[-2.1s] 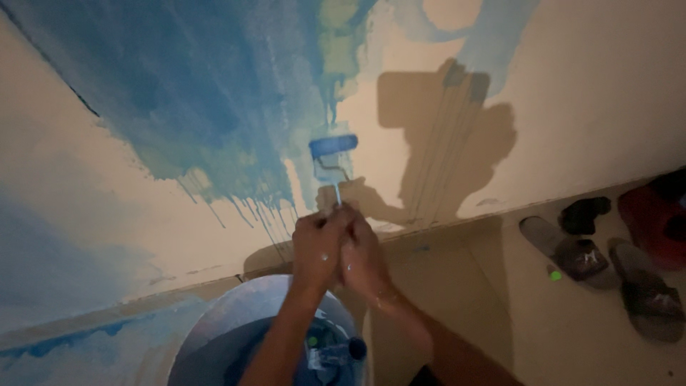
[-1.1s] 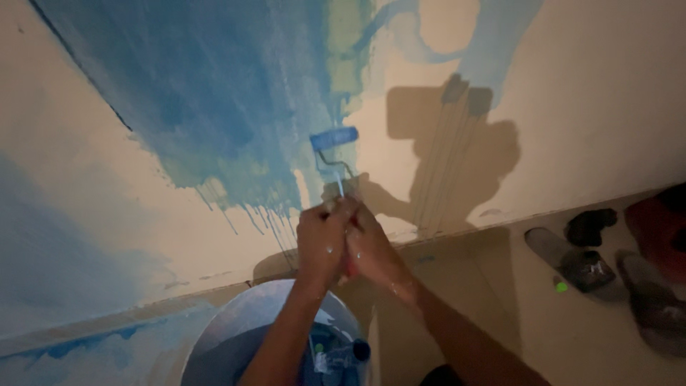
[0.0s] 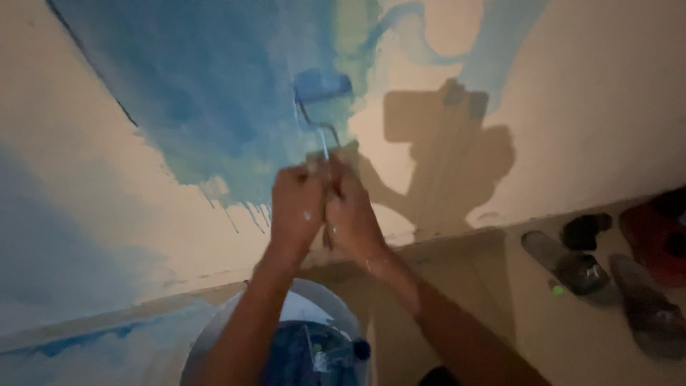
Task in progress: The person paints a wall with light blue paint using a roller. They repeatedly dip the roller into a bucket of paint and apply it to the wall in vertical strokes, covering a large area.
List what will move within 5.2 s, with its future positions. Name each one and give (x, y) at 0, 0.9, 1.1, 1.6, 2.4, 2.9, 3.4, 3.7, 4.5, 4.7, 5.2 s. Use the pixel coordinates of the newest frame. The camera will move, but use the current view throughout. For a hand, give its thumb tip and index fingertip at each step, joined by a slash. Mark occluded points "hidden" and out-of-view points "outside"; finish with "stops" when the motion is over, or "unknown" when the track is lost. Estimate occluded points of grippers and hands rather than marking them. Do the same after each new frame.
small paint roller with red handle: (323, 134) (315, 176) (299, 119) (300, 136) (311, 174) (351, 215) (370, 129) (364, 35) (357, 80) (356, 29) outside
left hand: (325, 167)/(325, 185) (323, 198)/(327, 212) (307, 147)/(317, 163) (312, 161)/(318, 178) (317, 198)/(320, 213) (336, 226)/(348, 234) (356, 265)/(356, 260) (361, 293)/(347, 282) (360, 285)/(344, 283) (364, 285)/(350, 275) (367, 284)/(352, 272)
right hand: (325, 179)/(316, 171) (316, 203)/(306, 191) (303, 159)/(292, 166) (297, 167)/(291, 169) (312, 205)/(302, 203) (345, 247)/(352, 246) (372, 165)/(376, 148) (369, 82)/(352, 102) (357, 110)/(344, 139) (352, 65)/(343, 102) (323, 32)/(309, 69)

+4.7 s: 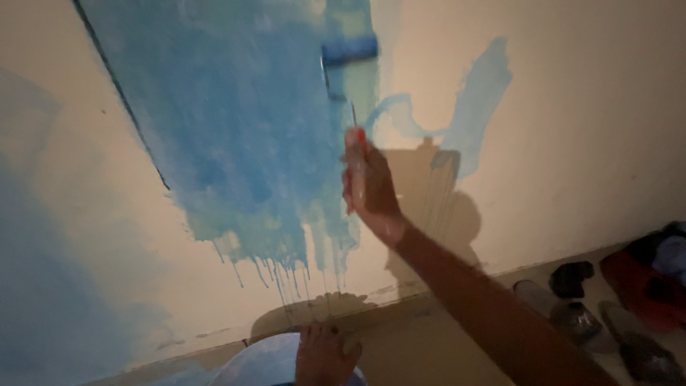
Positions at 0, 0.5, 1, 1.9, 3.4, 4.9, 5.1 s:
small paint roller with red handle: (353, 107) (335, 81) (350, 90) (312, 78) (281, 68) (314, 95) (316, 55)
left hand: (364, 341)/(349, 332) (367, 340)/(351, 328) (363, 327)/(353, 330) (310, 120)/(329, 129) (278, 99)/(306, 132) (315, 121)/(336, 139) (313, 85)/(331, 118)
right hand: (351, 135)/(341, 165) (328, 112)/(314, 139) (350, 109)/(333, 147) (318, 114)/(307, 139) (286, 104)/(282, 121) (317, 128)/(310, 145) (316, 93)/(309, 114)

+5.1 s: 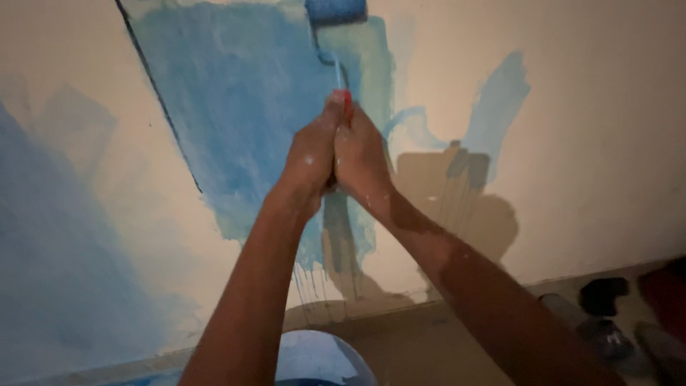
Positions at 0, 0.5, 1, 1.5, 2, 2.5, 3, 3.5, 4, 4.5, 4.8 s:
small paint roller with red handle: (338, 69) (354, 89) (366, 88) (371, 98) (393, 94) (405, 104) (393, 169) (401, 145) (403, 144) (400, 179) (402, 173)
left hand: (333, 98)/(351, 127) (352, 114)/(373, 142) (363, 113)/(383, 149) (372, 119)/(391, 156) (394, 112)/(411, 144) (403, 121)/(423, 153) (393, 192)/(397, 211) (398, 173)/(404, 196) (403, 171)/(414, 198) (392, 203)/(405, 224) (400, 193)/(416, 226)
right hand: (337, 105)/(331, 123) (355, 122)/(344, 138) (366, 124)/(354, 135) (377, 124)/(360, 151) (390, 134)/(383, 150) (409, 125)/(393, 150) (391, 196)/(379, 218) (404, 170)/(387, 198) (402, 174)/(388, 199) (398, 205)/(386, 225) (400, 200)/(392, 216)

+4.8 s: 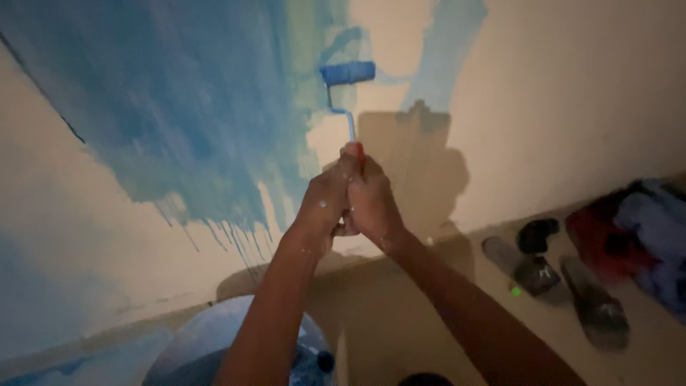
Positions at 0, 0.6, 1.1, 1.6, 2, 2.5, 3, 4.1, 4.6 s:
small paint roller with red handle: (349, 120) (349, 116) (350, 115) (351, 104) (345, 143) (345, 127) (351, 197) (327, 109) (328, 213)
left hand: (348, 142)/(366, 178) (345, 139)/(357, 165) (344, 145)/(363, 165) (345, 133)/(361, 160) (343, 170)/(357, 192) (340, 154)/(359, 175) (352, 224)/(357, 237) (326, 148)/(338, 157) (332, 231)/(343, 251)
right hand: (348, 150)/(341, 169) (344, 143)/(340, 158) (346, 140)/(339, 170) (350, 135)/(340, 159) (346, 175)/(332, 194) (345, 161)/(334, 178) (356, 222)/(349, 234) (333, 150)/(328, 149) (328, 238)/(325, 249)

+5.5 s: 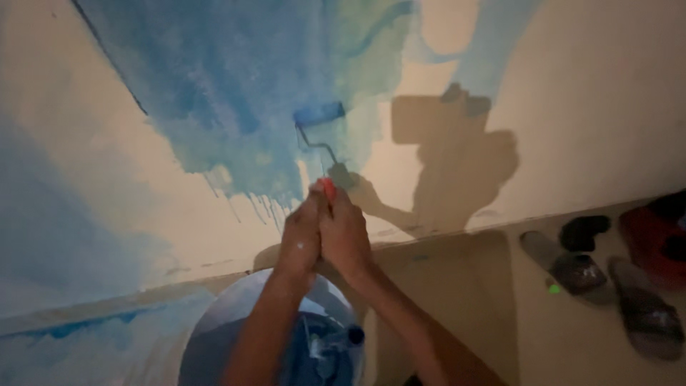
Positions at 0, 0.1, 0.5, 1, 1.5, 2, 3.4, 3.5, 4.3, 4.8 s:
small paint roller with red handle: (320, 159) (317, 157) (316, 203) (313, 210) (309, 232) (267, 99) (212, 97) (157, 7) outside (252, 128)
left hand: (314, 195)/(335, 204) (306, 197)/(328, 210) (305, 228)/(326, 232) (305, 234)/(323, 232) (307, 254)/(327, 261) (262, 142)/(296, 153) (205, 137)/(256, 156) (143, 54)/(202, 75) (158, 1)/(205, 18) (245, 161)/(277, 178)
right hand: (323, 194)/(321, 201) (314, 194)/(312, 204) (313, 228)/(315, 243) (309, 234)/(310, 250) (307, 258)/(308, 277) (274, 148)/(279, 157) (218, 142)/(225, 147) (166, 62)/(195, 81) (182, 11)/(195, 30) (248, 165)/(248, 175)

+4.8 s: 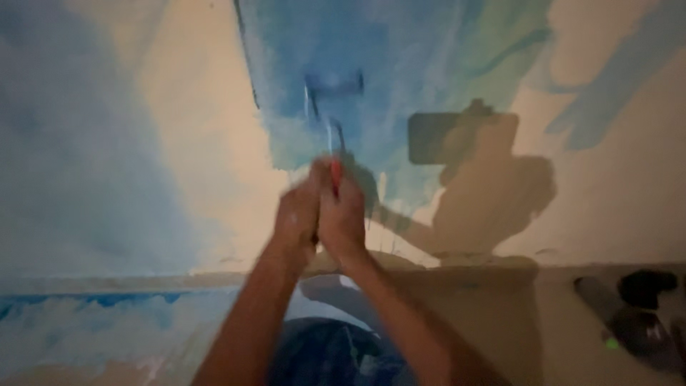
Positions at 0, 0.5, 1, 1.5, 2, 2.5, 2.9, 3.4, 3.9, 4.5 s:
small paint roller with red handle: (330, 131) (363, 128) (376, 48) (355, 239) (317, 364) (317, 363) (324, 380) (318, 384) (377, 335) (404, 198)
left hand: (319, 163)/(343, 184) (361, 161)/(373, 176) (364, 69)/(386, 100) (367, 260)/(387, 278) (304, 362)/(304, 359) (295, 348)/(296, 337) (297, 349)/(297, 335) (273, 353)/(279, 342) outside (408, 244)/(411, 240)
right hand: (320, 167)/(315, 176) (359, 160)/(344, 176) (366, 80)/(350, 99) (374, 268)/(373, 275) (329, 377)/(338, 367) (319, 375)/(319, 365) outside outside (427, 373)/(394, 367) (424, 247)/(402, 240)

